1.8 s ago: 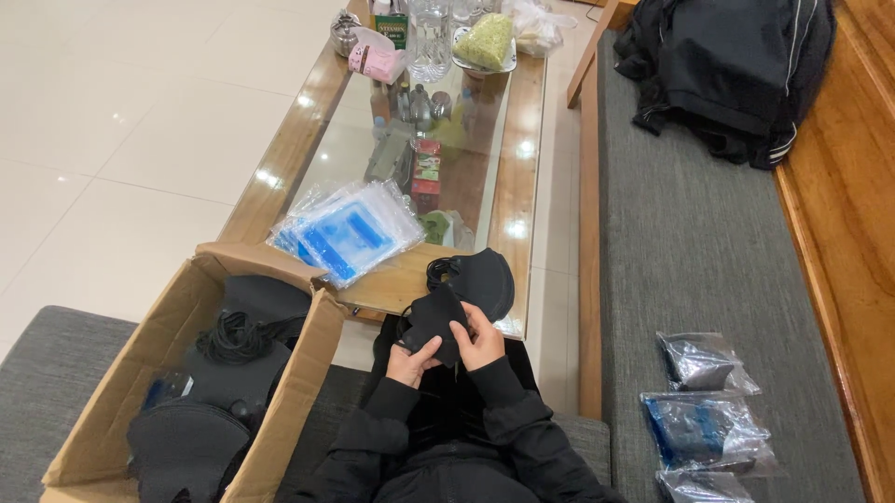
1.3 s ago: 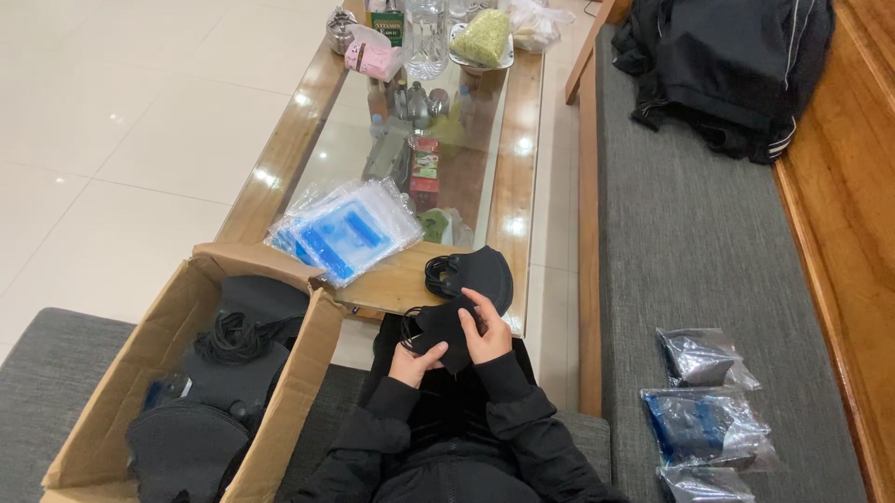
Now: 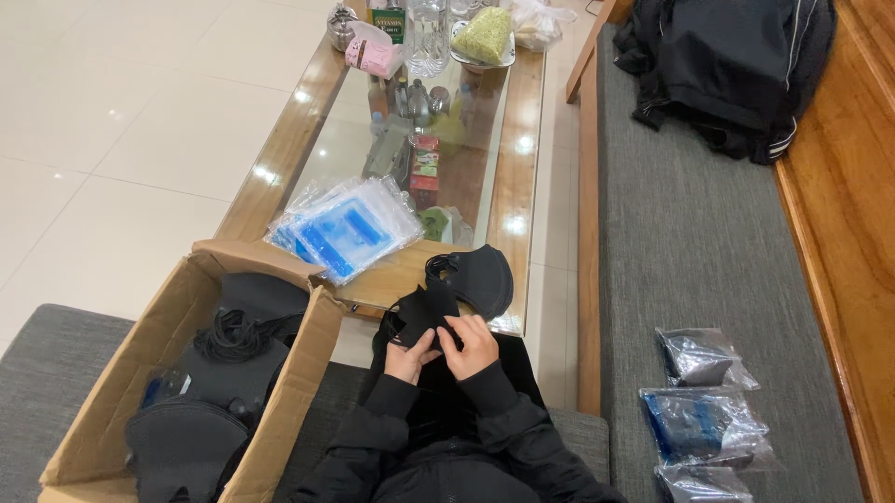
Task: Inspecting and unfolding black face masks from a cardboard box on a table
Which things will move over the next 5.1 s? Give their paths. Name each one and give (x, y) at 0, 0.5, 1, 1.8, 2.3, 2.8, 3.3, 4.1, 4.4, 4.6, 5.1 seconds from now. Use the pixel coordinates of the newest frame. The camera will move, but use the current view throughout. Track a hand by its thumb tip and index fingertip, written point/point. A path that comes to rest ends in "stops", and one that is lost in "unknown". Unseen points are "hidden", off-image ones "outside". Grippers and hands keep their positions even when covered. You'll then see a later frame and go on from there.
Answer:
black face mask: (415, 317) (419, 315) (457, 274) (475, 276) (477, 275) (479, 275) hidden hidden hidden hidden hidden
black face mask: (442, 302) (441, 295) (419, 311) (415, 309) (422, 310) (430, 312) (433, 315) (425, 318) (423, 322) (432, 309) (472, 277)
right hand: (437, 327)/(444, 321) (445, 327)/(446, 321) (474, 299)/(479, 295) (492, 294)/(507, 278) (491, 295)/(501, 279) (491, 294)/(501, 279) (453, 312)/(456, 303) (447, 321)/(447, 312) (447, 321)/(446, 315) (448, 307)/(450, 300) (489, 287)/(496, 283)

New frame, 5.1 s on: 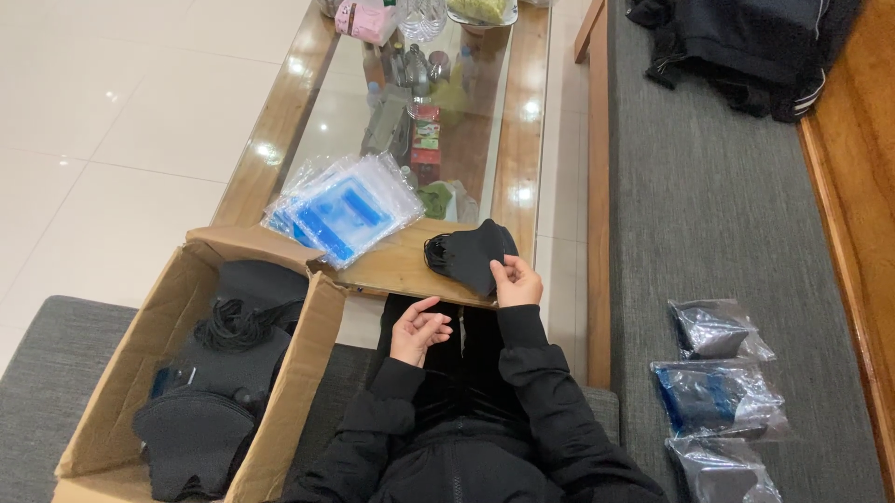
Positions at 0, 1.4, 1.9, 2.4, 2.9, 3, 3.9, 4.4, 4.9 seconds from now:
stack of black face masks: (473, 260) (475, 259) (464, 262) (459, 275) (465, 273) stops
left hand: (441, 317)/(436, 299) (439, 315)/(436, 298) (437, 300)/(435, 279) (444, 284)/(438, 242) (459, 285)/(461, 237) (463, 288)/(461, 238) (465, 290)/(475, 254) stops
right hand: (494, 264)/(500, 260) (484, 271)/(519, 244) (476, 278)/(505, 240) (472, 289)/(472, 268) (466, 286)/(476, 261) (470, 285)/(478, 260) (480, 289)/(486, 262) stops

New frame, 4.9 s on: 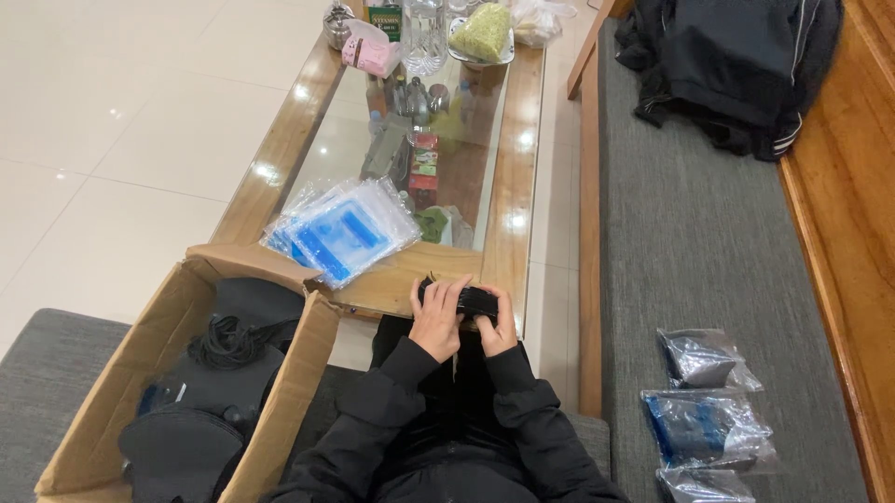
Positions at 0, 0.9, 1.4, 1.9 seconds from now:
stack of black face masks: (467, 299) (467, 299) (467, 301) (451, 317)
left hand: (460, 315)/(471, 276) (459, 314)/(473, 274) (460, 317)/(475, 276) (444, 306)/(414, 277)
right hand: (478, 314)/(483, 284) (478, 315)/(482, 283) (479, 315)/(483, 288) (467, 322)/(463, 298)

